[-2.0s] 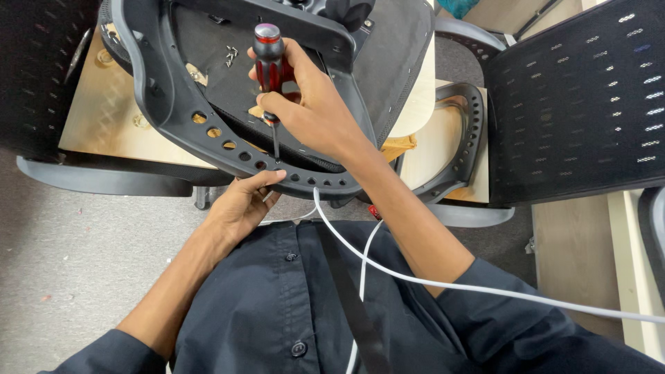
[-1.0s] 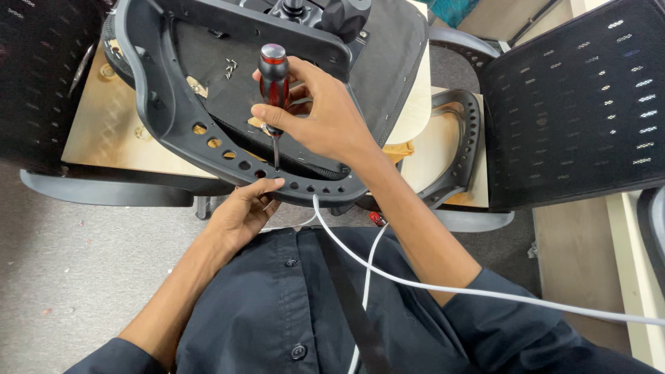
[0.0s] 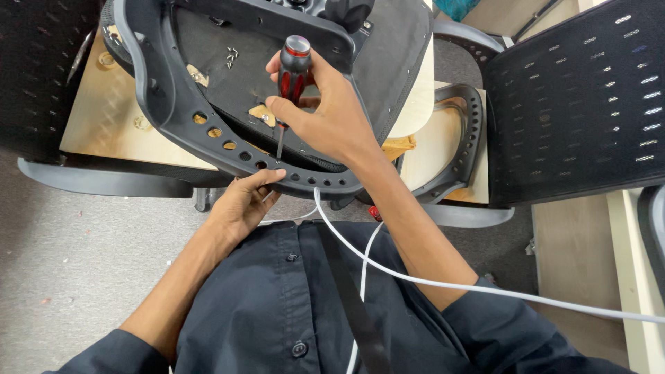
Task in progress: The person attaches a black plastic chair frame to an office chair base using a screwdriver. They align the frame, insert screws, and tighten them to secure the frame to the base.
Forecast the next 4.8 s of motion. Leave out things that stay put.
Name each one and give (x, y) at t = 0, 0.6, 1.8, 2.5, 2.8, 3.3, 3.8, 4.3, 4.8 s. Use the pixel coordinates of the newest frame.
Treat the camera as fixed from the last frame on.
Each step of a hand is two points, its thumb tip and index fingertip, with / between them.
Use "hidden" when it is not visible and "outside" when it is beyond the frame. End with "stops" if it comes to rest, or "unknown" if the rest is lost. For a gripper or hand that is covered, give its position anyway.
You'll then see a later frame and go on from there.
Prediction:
red and black screwdriver: (291, 85) (298, 84) (362, 123) stops
left hand: (279, 172)/(270, 170) (278, 172)/(269, 166) (252, 171)/(254, 206) (273, 162)/(279, 156) (275, 161)/(273, 160) (274, 165)/(269, 163) (278, 169)/(263, 163) (280, 170)/(262, 156) (275, 177)/(264, 163)
right hand: (274, 102)/(274, 69) (278, 96)/(285, 62) (371, 106)/(375, 105) stops

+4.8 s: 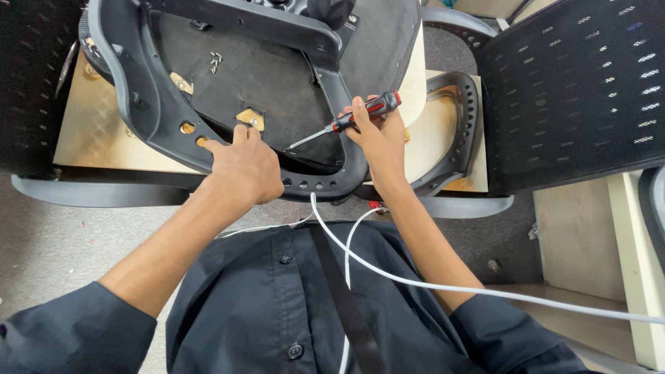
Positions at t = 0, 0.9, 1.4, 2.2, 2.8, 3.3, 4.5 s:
red and black screwdriver: (351, 118) (353, 116) (354, 118) (357, 116) (358, 115) (383, 101) (370, 108)
left hand: (266, 179)/(255, 166) (266, 163)/(265, 159) (234, 89)/(229, 98) (212, 71)/(213, 62) (330, 204)/(320, 167) (331, 203)/(319, 170) (343, 206)/(335, 160)
right hand: (359, 101)/(364, 100) (358, 99)/(365, 97) (360, 102)/(368, 100) (362, 100)/(369, 100) (365, 102)/(374, 93) (371, 103)/(394, 64) (357, 116)/(356, 91)

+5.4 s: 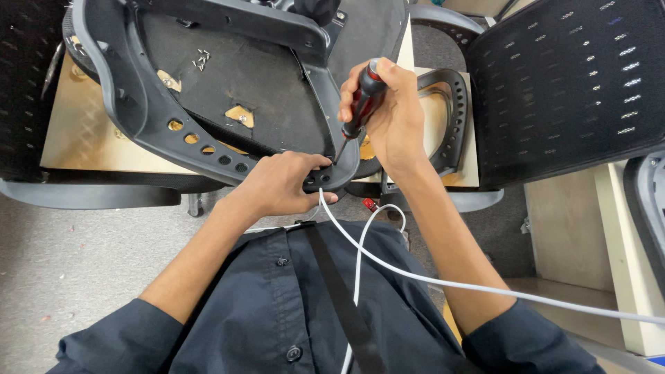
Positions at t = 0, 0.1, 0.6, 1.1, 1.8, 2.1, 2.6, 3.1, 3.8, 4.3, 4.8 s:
red and black screwdriver: (359, 110) (359, 112) (351, 115) (365, 117) (350, 117) (347, 122) (343, 116) (343, 112) (351, 109) (357, 114) (359, 114)
left hand: (333, 202)/(324, 161) (332, 202)/(323, 161) (331, 202)/(322, 162) (333, 206)/(321, 164) (329, 170)/(322, 170) (327, 155)/(326, 171) (344, 157)/(315, 173) stops
right hand: (389, 65)/(358, 89) (387, 68)/(359, 100) (377, 72)/(348, 97) (386, 67)/(367, 114) (373, 70)/(344, 110) (378, 75)/(334, 101) (323, 110)/(332, 92) (330, 115)/(343, 75) (344, 111)/(353, 73) (344, 112)/(355, 80) (341, 112)/(356, 78)

